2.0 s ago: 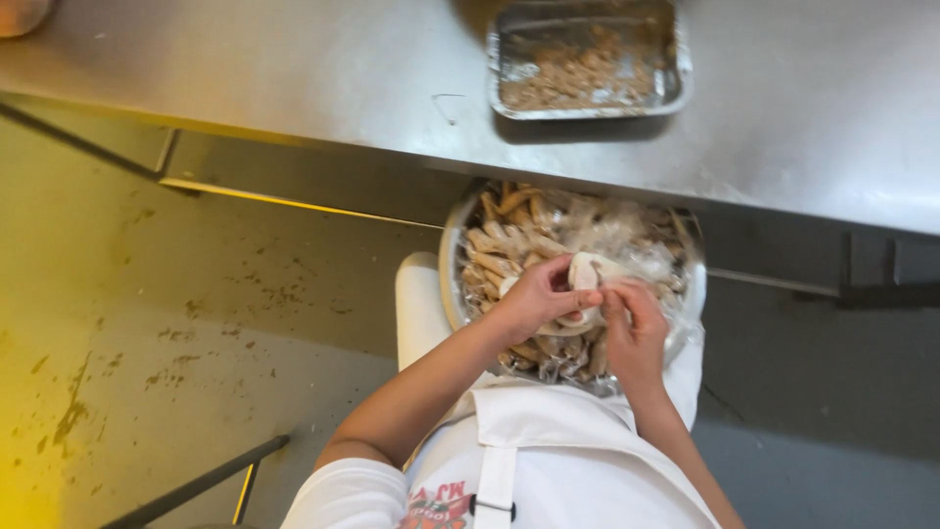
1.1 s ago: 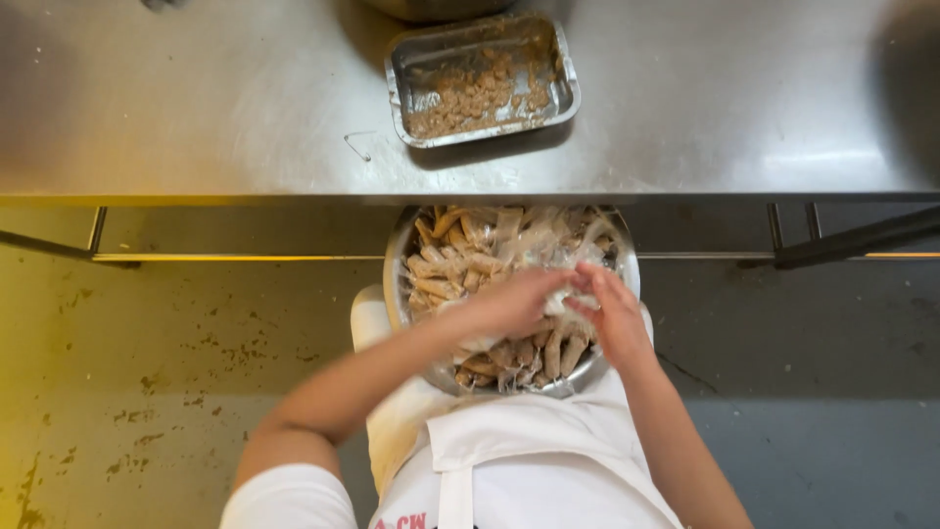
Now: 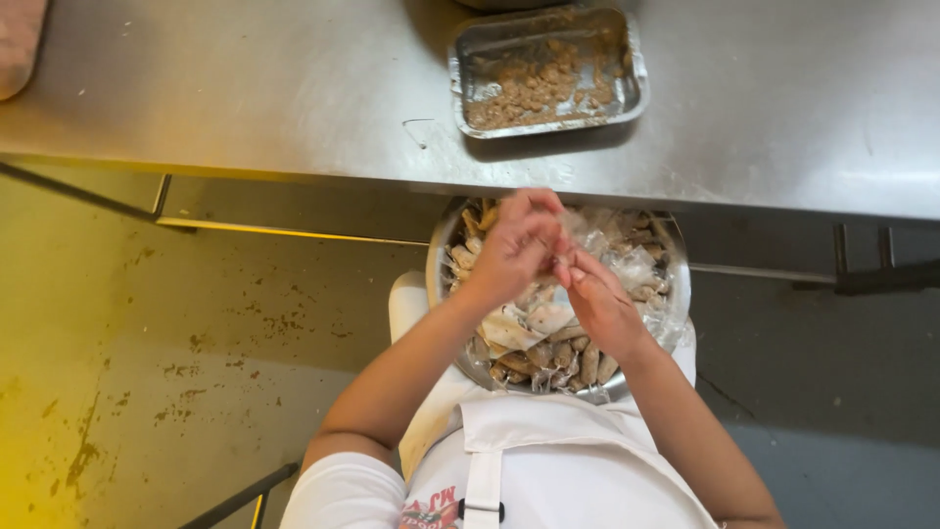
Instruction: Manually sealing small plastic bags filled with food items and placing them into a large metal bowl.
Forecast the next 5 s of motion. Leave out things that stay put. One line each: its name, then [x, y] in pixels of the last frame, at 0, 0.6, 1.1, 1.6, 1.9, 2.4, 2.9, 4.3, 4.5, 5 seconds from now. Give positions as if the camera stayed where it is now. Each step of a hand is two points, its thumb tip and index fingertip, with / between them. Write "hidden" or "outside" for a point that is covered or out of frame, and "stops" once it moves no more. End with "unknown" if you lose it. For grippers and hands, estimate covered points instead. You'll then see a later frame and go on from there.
open safety pin: [417, 132] [421, 183] hidden hidden hidden [414, 114] [428, 124] stops
small plastic bag of sausage meat: [561, 267] [562, 277] [579, 276] [574, 274] [581, 265] [572, 273] [604, 283] [544, 320] [528, 325] [534, 334]
left hand: [560, 226]/[560, 249] [419, 187]/[423, 168] [561, 253]/[579, 251] [561, 256]/[580, 255] [567, 260]/[577, 259] [420, 125]/[420, 108] [586, 294]/[590, 303] [537, 323]/[538, 321] [525, 325]/[533, 316] [533, 339]/[536, 334]
right hand: [568, 273]/[558, 284] [577, 271]/[570, 274] [599, 248]/[594, 246] [591, 247]/[586, 245] [587, 246]/[582, 243] [584, 266]/[572, 265] [600, 266]/[591, 260] [554, 311]/[558, 308] [534, 319]/[539, 317] [541, 341]/[534, 335]

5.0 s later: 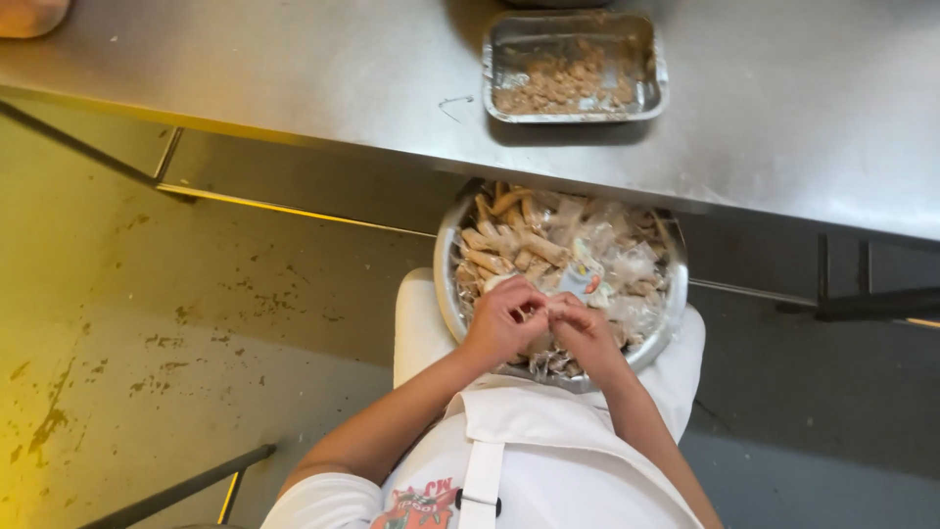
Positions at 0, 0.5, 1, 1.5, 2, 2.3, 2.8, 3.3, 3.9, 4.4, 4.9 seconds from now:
white patterned cloth: [573, 279] [570, 293] [558, 306] [572, 288] stops
small plastic bag of sausage meat: hidden [600, 328] [582, 312] [580, 311] [639, 276] [634, 273] [608, 280] [613, 272] [649, 280] [632, 265] [570, 257]
left hand: [545, 311]/[548, 306] [577, 292]/[576, 282] [581, 297]/[581, 277] [564, 248]/[566, 260] [606, 169]/[629, 126] [617, 257]/[638, 241] [629, 195]/[632, 217] [604, 221]/[625, 206] [593, 214]/[593, 205] [589, 225]/[591, 187] [575, 231]/[578, 240]
right hand: [548, 318]/[542, 312] [613, 293]/[604, 291] [586, 299]/[579, 297] [574, 307]/[567, 305] [636, 275]/[653, 251] [643, 267]/[643, 269] [629, 258]/[620, 264] [611, 260]/[597, 268] [659, 283]/[650, 290] [627, 263]/[627, 268] [575, 253]/[577, 246]

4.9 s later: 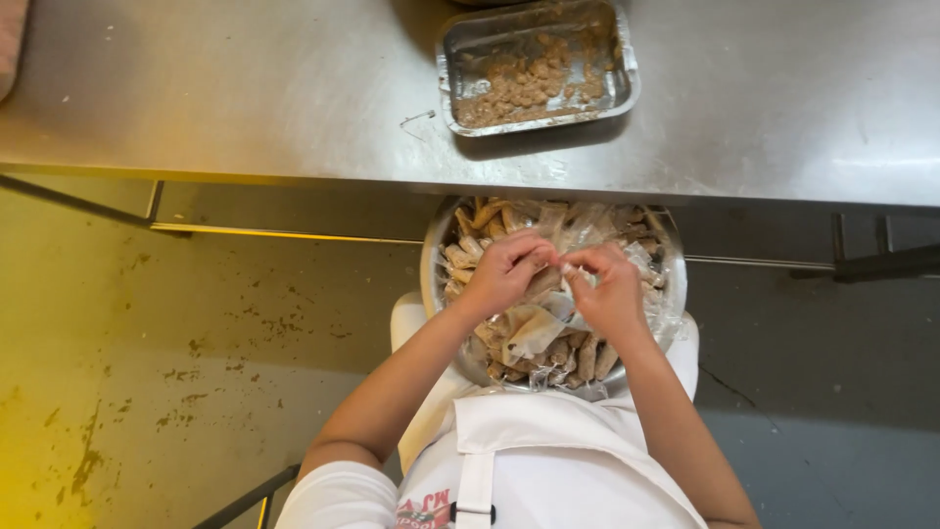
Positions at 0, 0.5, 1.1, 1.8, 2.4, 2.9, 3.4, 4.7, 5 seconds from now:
white patterned cloth: [538, 320] [538, 320] [538, 320] [538, 320] [538, 320] [538, 320] [566, 313] [539, 284] [539, 284]
open safety pin: [416, 123] [424, 141] [411, 134] [396, 125] stops
small plastic bag of sausage meat: [549, 275] [576, 267] [563, 273] [574, 281] [560, 315] [578, 305] hidden hidden hidden
small plastic bag of sausage meat: hidden hidden hidden hidden hidden hidden [596, 342] [605, 325] [585, 318]
left hand: [550, 248]/[555, 257] [427, 182]/[418, 156] [525, 223]/[528, 231] [574, 287]/[575, 277] [554, 315]/[557, 308] [573, 304]/[575, 299] [564, 303]/[566, 293] [576, 207]/[575, 177] [599, 260]/[614, 268]
right hand: [555, 268]/[556, 261] [600, 262]/[599, 258] [583, 263]/[582, 261] [584, 279]/[584, 271] [562, 316]/[573, 305] [585, 304]/[592, 287] [598, 308]/[592, 301] [618, 300]/[607, 305] [592, 290]/[581, 287]

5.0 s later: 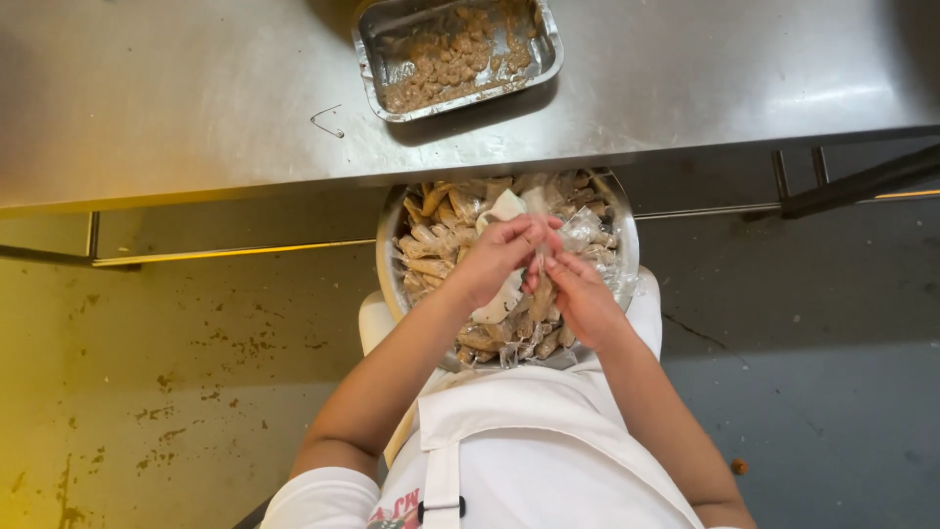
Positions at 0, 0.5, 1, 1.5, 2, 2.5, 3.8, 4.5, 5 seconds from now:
open safety pin: [325, 121] [325, 121] [339, 168] [328, 142] [316, 114] [290, 118] stops
small plastic bag of sausage meat: [542, 288] [547, 272] [540, 270] [527, 256] [545, 262] [518, 308] [541, 260] [529, 247] [516, 262]
left hand: [545, 228]/[561, 234] [430, 177]/[441, 175] [345, 183]/[338, 165] [510, 254]/[517, 251] [305, 120]/[303, 108] [491, 264]/[518, 256] [493, 261]/[475, 225] [548, 266]/[557, 277] [519, 270]/[515, 246]
right hand: [546, 260]/[535, 259] [550, 277]/[539, 292] [559, 265]/[553, 261] [543, 246]/[542, 248] [566, 246]/[560, 247] [521, 274]/[510, 279] [540, 260]/[537, 264] [549, 242]/[543, 241] [527, 268]/[524, 258]

